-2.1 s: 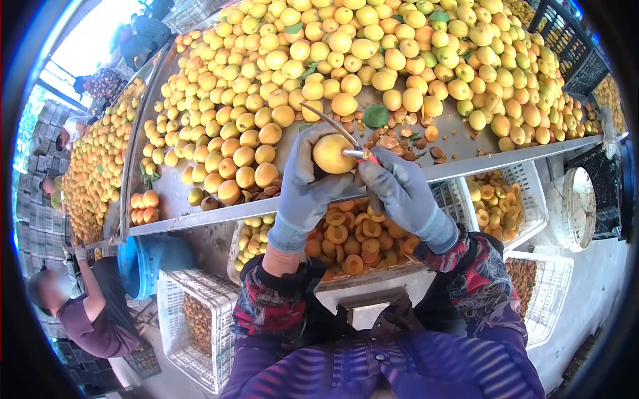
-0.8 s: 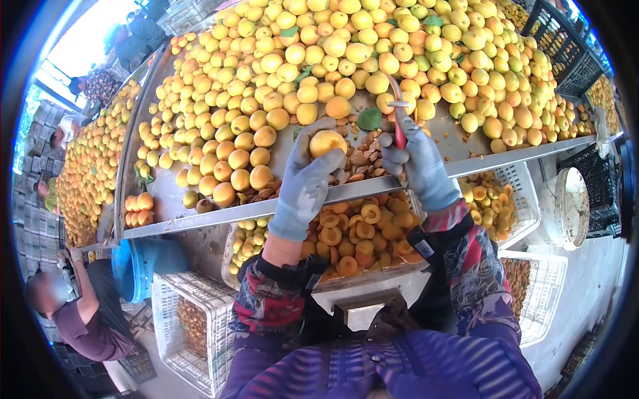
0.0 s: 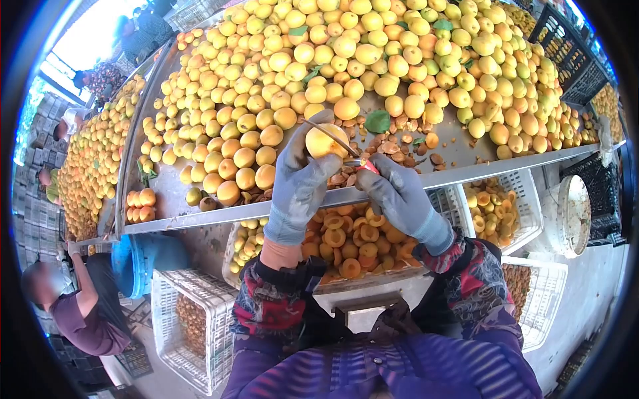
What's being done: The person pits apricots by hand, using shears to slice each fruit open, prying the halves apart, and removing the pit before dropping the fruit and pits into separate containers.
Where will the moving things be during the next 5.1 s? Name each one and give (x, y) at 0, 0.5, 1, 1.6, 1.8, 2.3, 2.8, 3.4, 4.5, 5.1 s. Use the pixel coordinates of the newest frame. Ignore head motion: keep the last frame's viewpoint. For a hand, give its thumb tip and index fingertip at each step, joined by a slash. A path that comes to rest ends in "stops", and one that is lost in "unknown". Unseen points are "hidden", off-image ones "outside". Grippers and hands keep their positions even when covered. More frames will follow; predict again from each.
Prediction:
red-handled curved pitting knife: (359, 159) (345, 147) (344, 145) (336, 152) (339, 156) (342, 157) (343, 158) (348, 160) (390, 126) (371, 135)
yellow-orange apricot: (326, 143) (321, 129) (317, 122) (300, 124) (307, 128) (312, 130) (318, 134) (310, 132) (380, 164) (355, 174)
left hand: (331, 154)/(328, 117) (330, 136)/(323, 105) (313, 120)/(329, 109) (283, 120)/(303, 113) (284, 120)/(306, 115) (291, 115)/(322, 118) (290, 122)/(320, 128) (286, 122)/(315, 124) (360, 184)/(371, 169) (342, 157)/(352, 152)
right hand: (365, 177)/(366, 181) (342, 165)/(349, 166) (338, 161)/(350, 164) (336, 172)/(353, 166) (338, 174)/(356, 167) (343, 175)/(360, 168) (341, 176)/(358, 170) (357, 178)/(353, 187) (397, 145)/(372, 170) (362, 166)/(355, 155)

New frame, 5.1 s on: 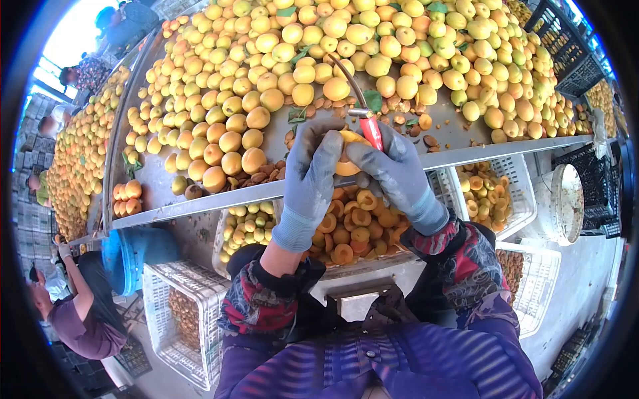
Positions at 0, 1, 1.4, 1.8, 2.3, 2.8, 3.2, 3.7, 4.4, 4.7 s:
red-handled curved pitting knife: (364, 112) (364, 127) (353, 156) (349, 159) (393, 100) (360, 151) (367, 133) (362, 106) (361, 116) (358, 130)
yellow-orange apricot: (347, 154) (319, 135) (326, 137) (323, 143) (313, 136) (330, 140) (321, 145) (342, 139) (347, 141) (344, 160)
left hand: (334, 136)/(344, 130) (310, 140)/(311, 98) (321, 153)/(320, 106) (314, 157)/(312, 112) (301, 153)/(304, 105) (318, 154)/(321, 109) (300, 158)/(315, 116) (350, 161)/(339, 112) (335, 136)/(337, 128) (330, 134)/(337, 135)
right hand: (355, 144)/(347, 134) (369, 149)/(369, 148) (360, 177)/(374, 168) (354, 179)/(370, 166) (411, 115)/(383, 137) (366, 170)/(377, 162) (372, 149)/(380, 145) (356, 134)/(363, 125) (352, 152)/(357, 140) (345, 169)/(351, 163)

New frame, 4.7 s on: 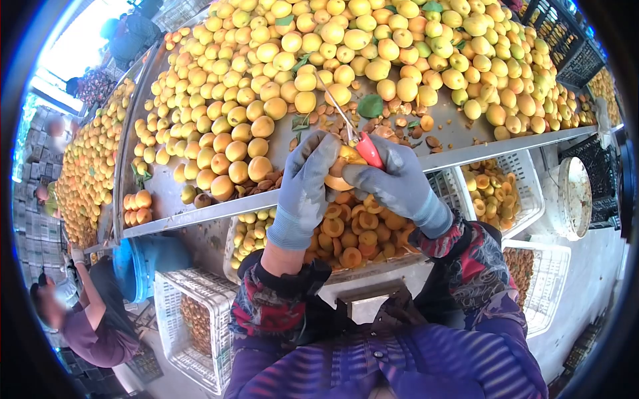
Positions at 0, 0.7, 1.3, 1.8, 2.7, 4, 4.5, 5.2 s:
red-handled curved pitting knife: (356, 136) (359, 128) (363, 107) (380, 125) (414, 99) (348, 127) (326, 122) (356, 94)
yellow-orange apricot: (344, 166) (346, 146) (336, 132) hidden hidden hidden hidden hidden
yellow-orange apricot: (260, 169) (260, 169) (260, 169) (260, 169) (263, 152) (315, 135) (296, 132) (279, 113)
left hand: (330, 141)/(337, 142) (332, 141)/(344, 144) (340, 153)/(344, 128) (316, 141)/(318, 126) (271, 162)/(256, 142) (314, 146)/(324, 108) (297, 130)/(301, 113) (291, 123)/(274, 98)
right hand: (345, 175)/(352, 168) (352, 158)/(357, 151) (347, 129)/(352, 138) (383, 148)/(381, 153) (409, 121)/(408, 126) (360, 143)/(349, 158) (329, 137)/(321, 143) (351, 108)/(363, 102)

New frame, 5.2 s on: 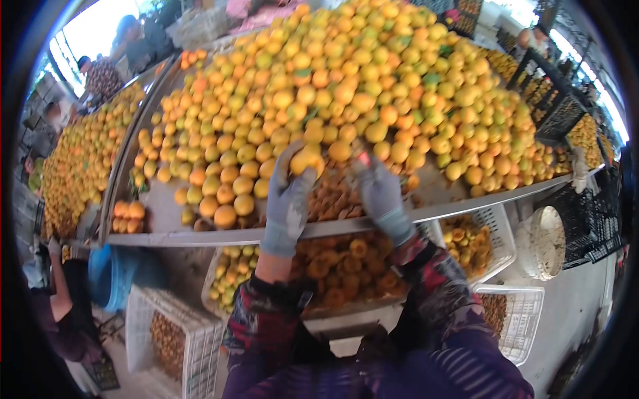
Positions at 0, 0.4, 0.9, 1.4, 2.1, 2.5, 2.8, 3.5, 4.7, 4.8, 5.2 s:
red-handled curved pitting knife: (360, 154) (341, 181) (338, 183) (339, 186) (347, 194) (347, 196) (347, 194) (336, 196) (391, 160) (391, 159) (365, 170)
yellow-orange apricot: (307, 163) (313, 168) (308, 171) (317, 170) (319, 180) (316, 179) (319, 178) (313, 179) (376, 193) (380, 191) (355, 202)
left hand: (309, 172)/(297, 148) (309, 174)/(310, 147) (313, 177)/(309, 147) (311, 175)/(324, 155) (323, 188)/(321, 162) (310, 182)/(322, 160) (323, 186)/(321, 160) (311, 177)/(311, 153) (325, 190)/(358, 190) (339, 198)/(354, 188) (349, 200)/(346, 183)
right hand: (355, 166)/(364, 161) (352, 192)/(341, 205) (341, 199)/(336, 211) (341, 198)/(338, 202) (351, 205)/(339, 202) (355, 202)/(346, 218) (352, 203)/(341, 213) (349, 208)/(341, 230) (389, 178)/(363, 187) (398, 172)/(367, 183) (370, 192)/(355, 190)

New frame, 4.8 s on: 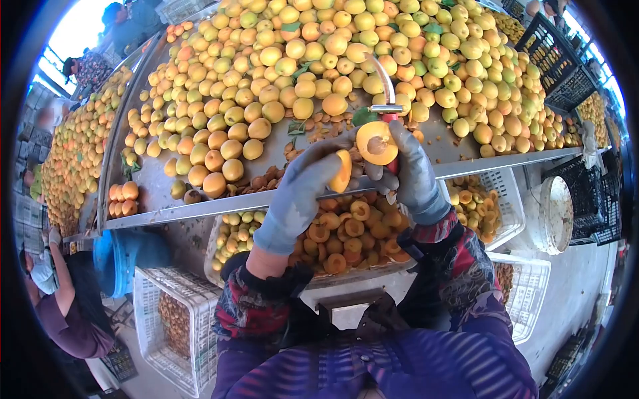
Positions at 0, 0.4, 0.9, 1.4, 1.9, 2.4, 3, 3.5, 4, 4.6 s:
red-handled curved pitting knife: (390, 108) (359, 120) (364, 123) (373, 115) (369, 123) (363, 122) (355, 142) (351, 139) (340, 145) (334, 139)
yellow-orange apricot: (376, 143) (347, 156) (341, 164) (347, 150) (346, 159) (345, 161) hidden hidden hidden hidden
pale yellow apricot: (233, 170) (233, 170) (233, 170) (233, 170) (233, 170) (233, 170) (212, 161) (270, 132) (306, 139) (306, 141)
left hand: (329, 152)/(348, 142) (342, 156)/(339, 136) (328, 144)/(348, 137) (355, 161)/(337, 139) (329, 151)/(328, 137) (323, 150)/(321, 137) (240, 173)/(228, 154) (249, 133)/(270, 112) (291, 142)/(309, 115) (302, 139)/(314, 119)
right hand: (399, 122)/(363, 135) (365, 145)/(349, 144) (352, 156)/(339, 139) (360, 144)/(361, 147) (353, 148)/(358, 157) (354, 149)/(356, 153) (363, 159)/(354, 161) (358, 153)/(347, 167) (352, 156)/(333, 178) (333, 154)/(322, 169)

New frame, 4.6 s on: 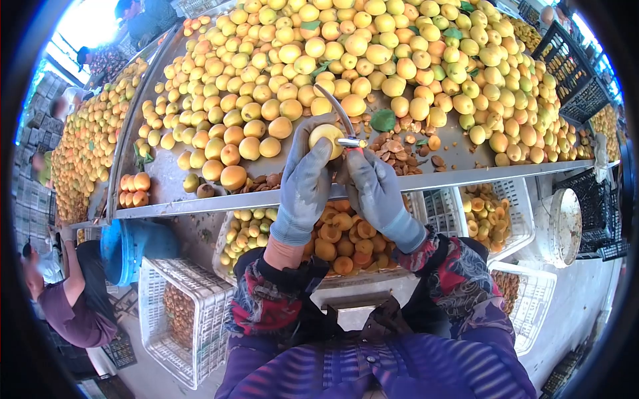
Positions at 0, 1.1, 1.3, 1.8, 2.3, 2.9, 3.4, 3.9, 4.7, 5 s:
red-handled curved pitting knife: (353, 141) (355, 149) (354, 152) (348, 151) (351, 149) (353, 152) (353, 159) (346, 155) (379, 120) (380, 132)
pale yellow apricot: (326, 142) (328, 129) (328, 130) (328, 128) (321, 129) (322, 133) (315, 136) (318, 135) (361, 152) (363, 162)
left hand: (323, 139)/(335, 120) (315, 136)/(327, 104) (317, 137)/(328, 108) (317, 137)/(337, 115) (326, 141)/(328, 110) (317, 141)/(331, 115) (322, 145)/(326, 113) (326, 141)/(318, 114) (354, 151)/(357, 125) (344, 147)/(362, 140)
right hand: (353, 156)/(340, 170) (366, 158)/(355, 184) (361, 162)/(351, 184) (349, 163)/(342, 167) (356, 162)/(348, 187) (363, 164)/(350, 189) (359, 168)/(352, 186) (357, 165)/(347, 185) (363, 148)/(357, 131) (361, 156)/(357, 144)

